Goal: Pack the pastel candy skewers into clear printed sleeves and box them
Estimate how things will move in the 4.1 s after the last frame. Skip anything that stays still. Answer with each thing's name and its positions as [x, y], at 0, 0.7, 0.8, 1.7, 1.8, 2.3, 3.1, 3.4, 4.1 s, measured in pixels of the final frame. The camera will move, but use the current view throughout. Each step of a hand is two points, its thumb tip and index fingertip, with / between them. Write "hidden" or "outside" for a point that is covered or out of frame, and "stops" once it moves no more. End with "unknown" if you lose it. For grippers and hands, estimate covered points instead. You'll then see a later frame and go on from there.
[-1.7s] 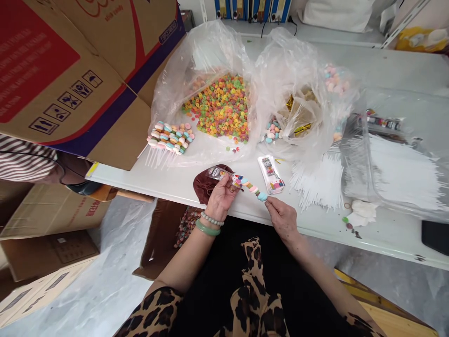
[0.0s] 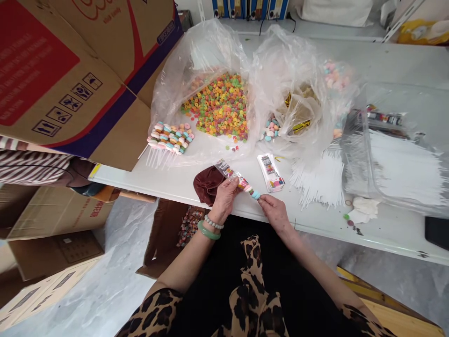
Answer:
right hand: [260, 201]/[257, 204] [260, 201]/[256, 203] [259, 201]/[256, 203] [262, 201]/[258, 201] [262, 200]/[257, 200] [257, 200]/[255, 202] [253, 203]/[253, 204] [259, 201]/[254, 202] [250, 200]/[250, 201]

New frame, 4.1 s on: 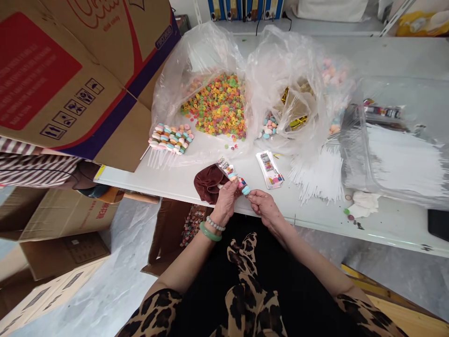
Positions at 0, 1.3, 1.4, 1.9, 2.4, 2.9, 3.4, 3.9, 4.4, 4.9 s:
clear printed sleeve: [231, 174] [232, 178] [232, 178] [236, 178] [239, 177] [238, 178] [240, 177] [241, 177] [239, 177] [237, 179]
left hand: [239, 179]/[240, 182] [238, 180]/[239, 186] [238, 180]/[239, 186] [239, 177]/[244, 184] [243, 179]/[252, 186] [245, 179]/[243, 181] [248, 191]/[250, 191] [247, 188]/[248, 193] [246, 188]/[246, 193] [243, 182]/[242, 181]

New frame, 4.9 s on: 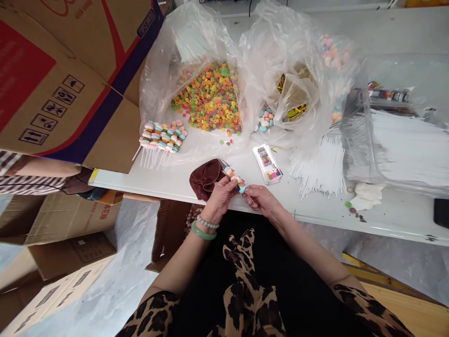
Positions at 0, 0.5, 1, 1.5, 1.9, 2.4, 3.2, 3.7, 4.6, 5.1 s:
pastel candy skewer: [236, 180] [238, 180] [238, 177] [244, 172] [242, 173] [241, 175] [241, 175] [234, 181] [234, 179] [233, 175]
clear printed sleeve: [233, 176] [235, 177] [235, 174] [241, 170] [239, 170] [239, 171] [239, 172] [231, 178] [231, 175] [231, 173]
left hand: [239, 179]/[239, 178] [243, 180]/[242, 181] [241, 178]/[244, 180] [248, 183]/[252, 184] [243, 187]/[245, 187] [245, 189]/[247, 187] [246, 190]/[246, 188] [234, 172]/[238, 174] [233, 177]/[235, 179] [237, 179]/[240, 181]
right hand: [245, 189]/[247, 194] [245, 188]/[249, 193] [246, 190]/[246, 192] [249, 185]/[255, 194] [248, 187]/[251, 193] [247, 189]/[251, 193] [247, 189]/[250, 193] [244, 191]/[248, 200] [246, 193]/[243, 195] [245, 191]/[238, 184]

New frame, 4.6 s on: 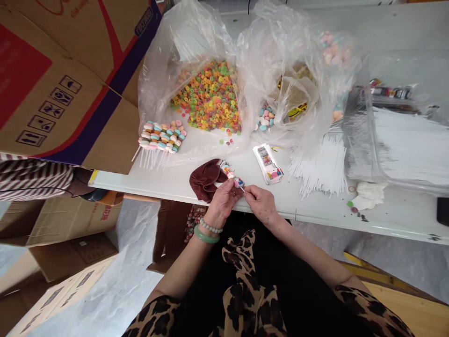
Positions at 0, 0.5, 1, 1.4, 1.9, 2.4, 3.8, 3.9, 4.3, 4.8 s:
clear printed sleeve: [231, 175] [231, 173] [233, 170] [237, 170] [234, 170] [227, 170] [235, 175] [237, 177] [234, 178] [232, 187]
left hand: [233, 177]/[235, 179] [237, 179]/[240, 181] [241, 185]/[242, 178] [237, 186]/[241, 185] [241, 187]/[243, 190] [239, 186]/[241, 189] [237, 187]/[233, 188] [241, 189]/[236, 190] [237, 190]/[234, 191] [235, 187]/[230, 191]
right hand: [246, 193]/[243, 195] [245, 191]/[238, 184] [249, 192]/[247, 199] [247, 192]/[245, 196] [249, 188]/[247, 191] [245, 192]/[238, 183] [242, 184]/[242, 185] [243, 184]/[244, 186] [244, 186]/[243, 188] [241, 192]/[241, 196]

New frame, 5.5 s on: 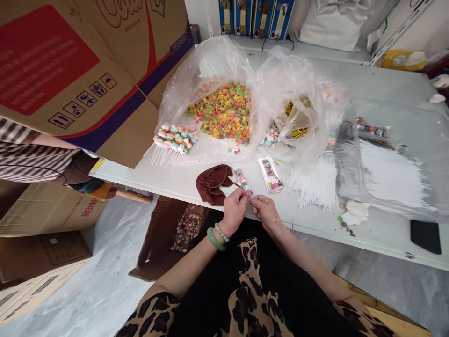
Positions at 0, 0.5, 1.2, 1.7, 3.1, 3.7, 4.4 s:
pastel candy skewer: [244, 185] [236, 183] [236, 182] [238, 183] [252, 185] [237, 176] [246, 176]
clear printed sleeve: [243, 183] [233, 180] [233, 179] [236, 180] [252, 181] [238, 174] [247, 173]
gold twist tie: [276, 162] [276, 162] [276, 162] [276, 162] [276, 162] [277, 160] [240, 186]
left hand: [249, 196]/[247, 200] [248, 190]/[248, 194] [248, 191]/[254, 190] [250, 190]/[253, 187] [253, 196]/[251, 204] [232, 186]/[230, 191] [245, 186]/[239, 192]
right hand: [250, 199]/[253, 204] [248, 199]/[249, 205] [246, 198]/[247, 200] [248, 195]/[248, 203] [250, 186]/[249, 185] [282, 162]/[278, 165] [246, 187]/[241, 188]

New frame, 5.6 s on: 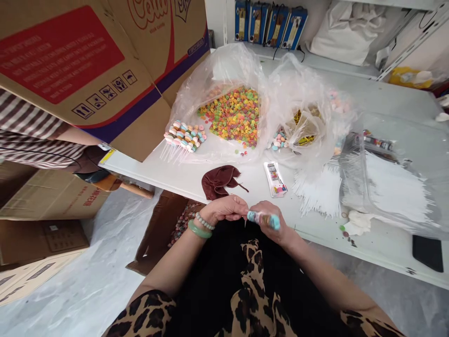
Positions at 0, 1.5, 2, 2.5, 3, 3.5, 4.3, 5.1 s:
pastel candy skewer: [262, 219] [158, 229] hidden hidden hidden hidden hidden hidden
clear printed sleeve: [265, 220] [158, 229] hidden hidden hidden hidden hidden hidden
pastel candy skewer: hidden hidden hidden hidden [206, 141] [227, 160] [235, 159] [236, 168]
left hand: [250, 214]/[243, 217] [197, 201]/[194, 193] [218, 181]/[214, 183] [185, 165]/[187, 160] [200, 163]/[203, 168] [207, 150]/[211, 154] [212, 142]/[213, 140] [225, 152]/[226, 153]
right hand: [249, 215]/[253, 218] [234, 195]/[230, 192] [227, 180]/[227, 183] [237, 182]/[228, 177] [219, 169]/[216, 171] [232, 173]/[231, 179] [239, 172]/[239, 175] [248, 180]/[247, 185]

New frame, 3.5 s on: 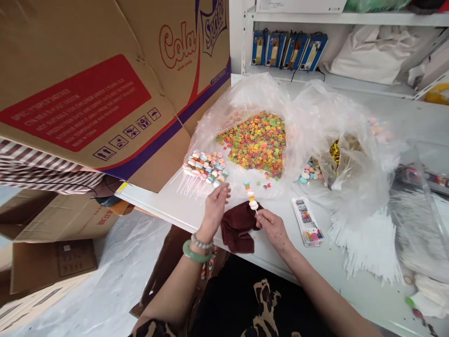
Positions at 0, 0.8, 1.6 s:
pastel candy skewer: [251, 198] [259, 198] [264, 214]
left hand: [230, 190]/[233, 191] [234, 177]/[234, 173] [252, 197]/[252, 195]
right hand: [257, 217]/[256, 224] [265, 215]/[264, 218] [279, 229]/[277, 234]

